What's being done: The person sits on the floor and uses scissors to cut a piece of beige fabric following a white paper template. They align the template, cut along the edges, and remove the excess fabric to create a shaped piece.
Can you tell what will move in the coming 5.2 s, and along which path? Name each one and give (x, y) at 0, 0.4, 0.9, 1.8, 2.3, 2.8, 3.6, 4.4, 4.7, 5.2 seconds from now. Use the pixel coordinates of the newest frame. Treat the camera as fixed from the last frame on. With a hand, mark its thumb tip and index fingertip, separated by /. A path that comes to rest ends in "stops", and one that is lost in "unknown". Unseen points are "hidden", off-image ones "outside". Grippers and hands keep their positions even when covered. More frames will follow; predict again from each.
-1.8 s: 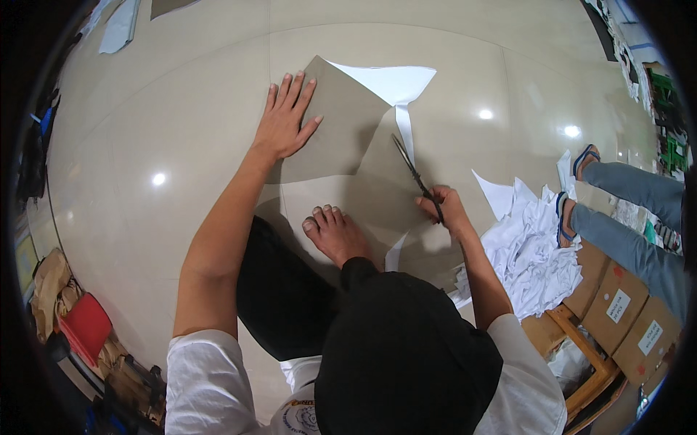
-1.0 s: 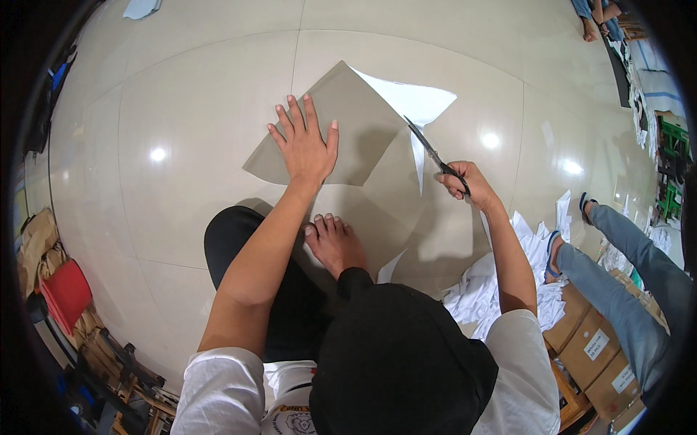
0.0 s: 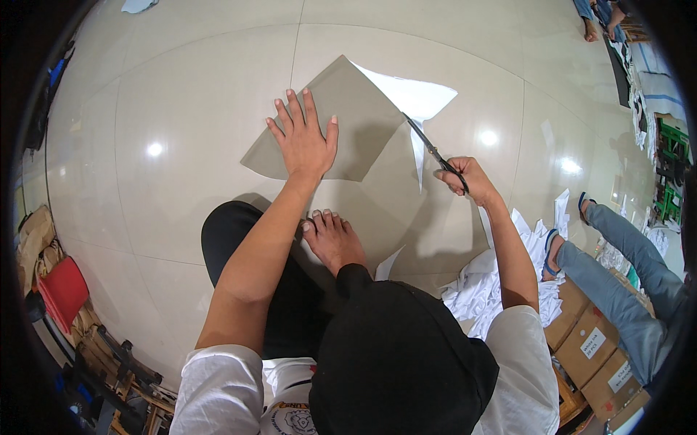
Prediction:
black-handled scissors: (433, 151) (431, 146) (429, 146) (426, 140) (420, 134) (416, 129) (411, 123) (406, 117) (402, 114) (401, 112)
right hand: (437, 174)/(453, 182) (434, 168)/(446, 175) (432, 168)/(450, 176) (427, 164)/(445, 170) (423, 156)/(438, 163) (418, 151)/(433, 160) (414, 146)/(428, 154) (408, 140)/(423, 148) (404, 138)/(423, 144) (403, 135)/(424, 140)

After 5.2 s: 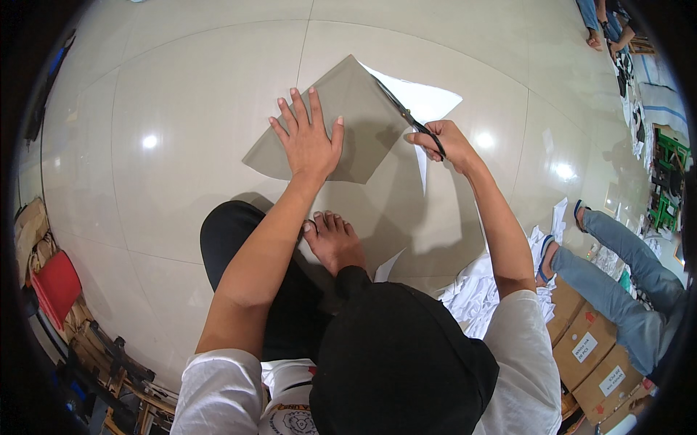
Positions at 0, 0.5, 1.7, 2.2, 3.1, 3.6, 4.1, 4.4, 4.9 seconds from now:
black-handled scissors: (407, 115) (405, 113) (398, 107) (397, 105) (393, 102) (390, 99) (389, 98) (389, 97) (474, 139)
pointed white offcut: (425, 102) (425, 102) (425, 102) (425, 102) (425, 102) (425, 102) (425, 102) (425, 102) (489, 130)
right hand: (408, 138)/(429, 145) (407, 136)/(425, 142) (398, 130)/(417, 137) (398, 129)/(418, 135) (395, 126)/(413, 133) (391, 123)/(410, 130) (391, 123)/(408, 129) (390, 122)/(408, 128) (462, 156)/(472, 175)

